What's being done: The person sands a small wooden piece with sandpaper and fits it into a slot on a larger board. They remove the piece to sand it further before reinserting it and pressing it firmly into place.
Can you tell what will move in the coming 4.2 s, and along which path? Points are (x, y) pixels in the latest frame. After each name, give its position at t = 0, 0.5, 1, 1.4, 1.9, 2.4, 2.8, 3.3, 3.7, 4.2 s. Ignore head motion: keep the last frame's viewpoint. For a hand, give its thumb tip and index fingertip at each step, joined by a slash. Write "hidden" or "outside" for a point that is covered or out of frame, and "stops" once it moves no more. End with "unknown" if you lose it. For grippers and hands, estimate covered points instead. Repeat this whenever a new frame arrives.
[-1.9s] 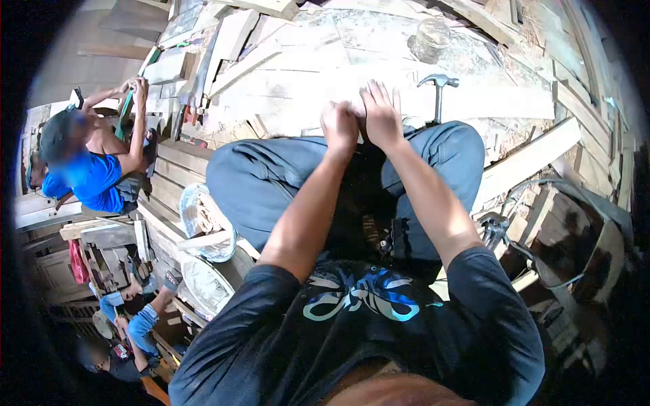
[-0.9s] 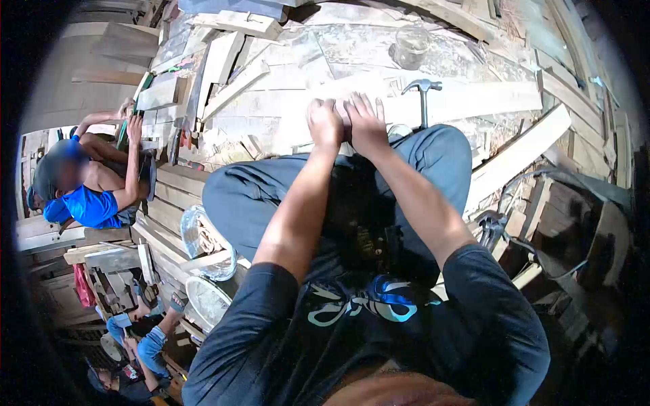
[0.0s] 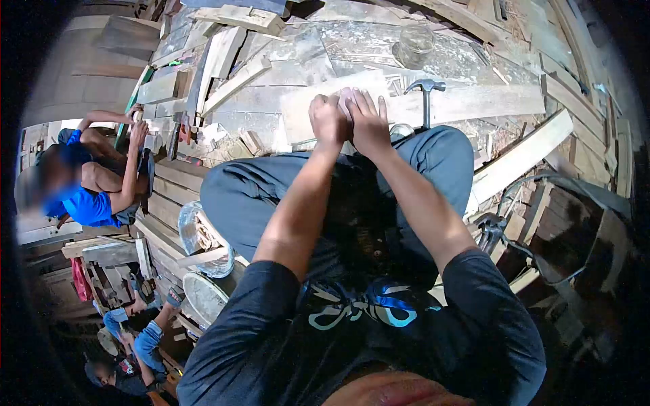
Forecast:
small wooden peg: hidden hidden hidden (320, 111) (284, 112) (257, 111) (268, 118) (244, 109) (262, 110) (274, 102)
reddish sandpaper sheet: (345, 101) (345, 101) (345, 101) (345, 101) (345, 101) (345, 101) (345, 101) (345, 101) (355, 95) (368, 88)
left hand: (342, 104)/(338, 100) (341, 109)/(338, 105) (337, 110)/(338, 106) (310, 114)/(318, 113) (271, 125)/(276, 111) (234, 121)/(234, 106) (249, 122)/(250, 104) (244, 108)/(252, 105) (263, 109)/(267, 103) (271, 114)/(274, 98)
right hand: (353, 119)/(350, 101) (353, 119)/(349, 100) (349, 118)/(350, 102) (344, 113)/(344, 94) (299, 112)/(297, 103) (282, 114)/(283, 104) (282, 132)/(282, 122) (308, 121)/(311, 117) (332, 124)/(343, 96) (344, 125)/(352, 95)

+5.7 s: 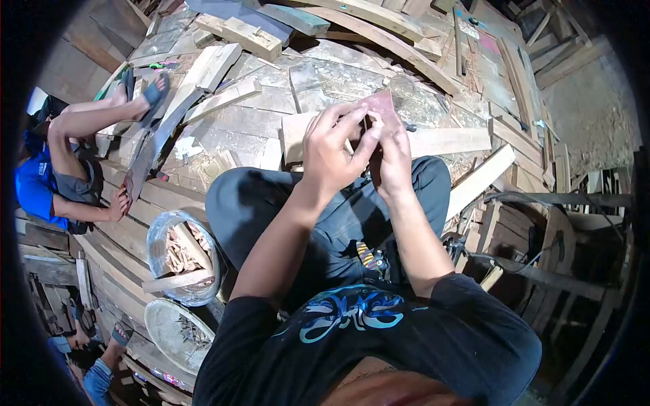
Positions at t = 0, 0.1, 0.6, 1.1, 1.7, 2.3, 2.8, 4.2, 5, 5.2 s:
small wooden peg: (369, 120) (368, 121) (373, 123) (379, 133) (381, 126) (375, 126) (373, 125) (375, 122) (383, 132) (380, 131)
reddish sandpaper sheet: (379, 110) (378, 109) (384, 109) (382, 108) (392, 111) (388, 115) (390, 123) (394, 124) stops
left hand: (369, 129)/(365, 108) (371, 130)/(364, 109) (374, 133)/(366, 111) (371, 141)/(374, 114) (380, 146)/(378, 118) (371, 138)/(371, 112) (372, 137)/(369, 114) (373, 132)/(371, 110) (375, 141)/(377, 120) (376, 141)/(378, 121)
right hand: (379, 122)/(376, 107) (378, 127)/(375, 110) (401, 127)/(388, 112) (390, 125)/(373, 112) (404, 123)/(386, 114) (399, 124)/(380, 113) (402, 130)/(385, 118) (405, 131)/(392, 122) (409, 129)/(395, 119) (413, 125)/(395, 116)

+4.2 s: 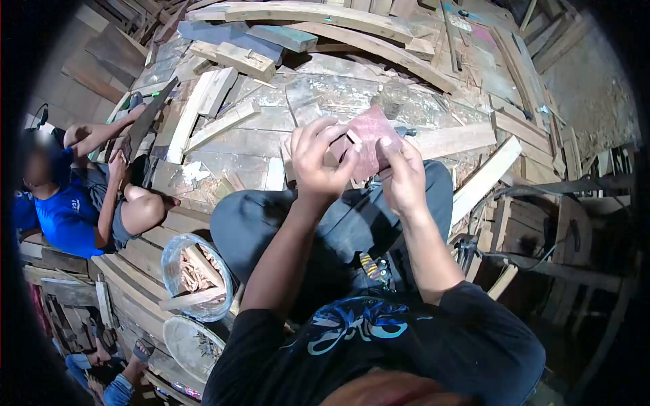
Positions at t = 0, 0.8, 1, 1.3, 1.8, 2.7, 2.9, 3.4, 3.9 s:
left hand: (354, 148)/(347, 126) (357, 156)/(355, 135) (358, 156)/(355, 136) (354, 154)/(350, 134) (352, 150)/(346, 131) (361, 157)/(356, 131) stops

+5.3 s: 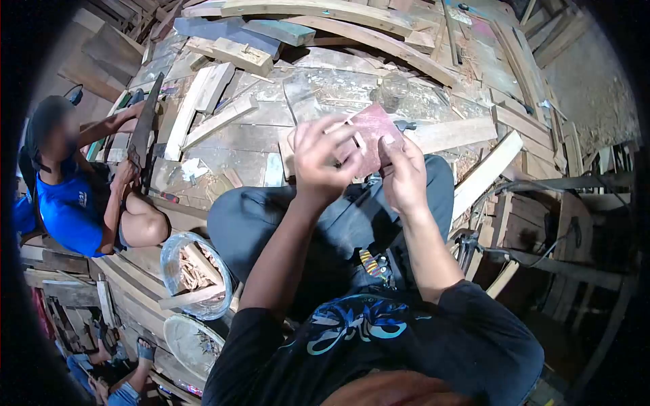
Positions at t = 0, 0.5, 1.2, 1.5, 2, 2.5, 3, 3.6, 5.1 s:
small wooden peg: (359, 140) (362, 144) (349, 131) (350, 131) (356, 138) (353, 138) (375, 154) (360, 142) (366, 141)
left hand: (352, 150)/(353, 128) (359, 156)/(360, 136) (349, 142)/(349, 120) (351, 146)/(351, 123) (350, 148)/(352, 123) (351, 149)/(349, 124) (371, 167)/(374, 142) (364, 158)/(359, 135) (366, 154)/(360, 127)
right hand: (388, 137)/(372, 126) (391, 138)/(375, 127) (391, 137)/(374, 130) (389, 137)/(373, 127) (393, 135)/(375, 125) (392, 135)/(373, 127) (393, 138)/(374, 131) (386, 141)/(370, 130) (402, 137)/(385, 127)

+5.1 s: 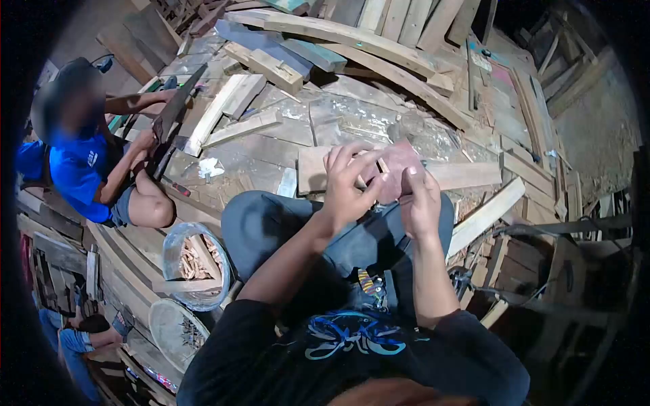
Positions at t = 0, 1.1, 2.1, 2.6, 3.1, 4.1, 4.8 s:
small wooden peg: (382, 165) (346, 235) (277, 352) (345, 343) (373, 272) (359, 184) (374, 210)
reddish sandpaper sheet: (398, 166) (422, 224) (371, 259) (432, 228) (397, 203) (350, 167) (350, 167)
left hand: (380, 177)/(379, 153) (338, 217)/(347, 236) (272, 354)/(274, 332) (328, 348)/(324, 335) (354, 274)/(362, 262) (354, 193)/(350, 188) (368, 219)/(365, 213)
right hand: (413, 166)/(399, 157) (448, 231)/(440, 221) (401, 284)/(391, 273) (462, 245)/(456, 232) (419, 208)/(415, 198) (371, 181)/(363, 177) (380, 209)/(377, 204)

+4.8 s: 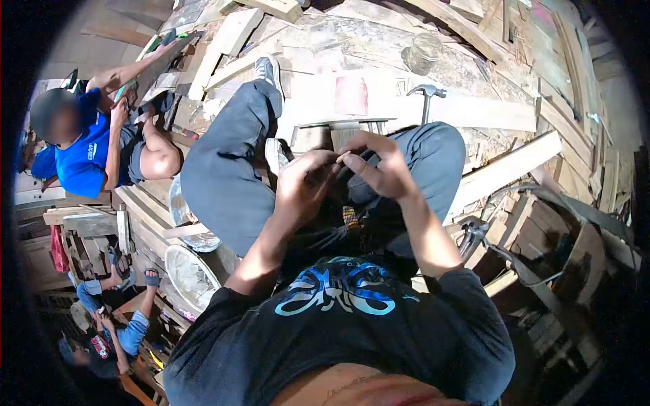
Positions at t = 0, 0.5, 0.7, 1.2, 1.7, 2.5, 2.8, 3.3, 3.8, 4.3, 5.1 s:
small wooden peg: (343, 156) (320, 109) hidden hidden hidden hidden (311, 69) (333, 91) (338, 101) (343, 100) (326, 101)
left hand: (336, 166)/(333, 159) (326, 108)/(324, 105) (334, 104)/(334, 102) (336, 105)/(336, 108) (338, 105)/(338, 108) (336, 99)/(336, 102) (313, 73)/(313, 69) (332, 95)/(327, 79) (329, 96)/(331, 98) (338, 107)/(336, 103) (326, 103)/(323, 98)
right hand: (349, 156)/(349, 148) (347, 116)/(352, 93) (348, 116)/(350, 93) (350, 114)/(351, 94) (356, 111)/(350, 93) (352, 111)/(351, 93) (349, 114)/(351, 93) (345, 109)/(342, 95) (351, 104)/(347, 97) (352, 101)/(350, 94) (351, 114)/(345, 98)

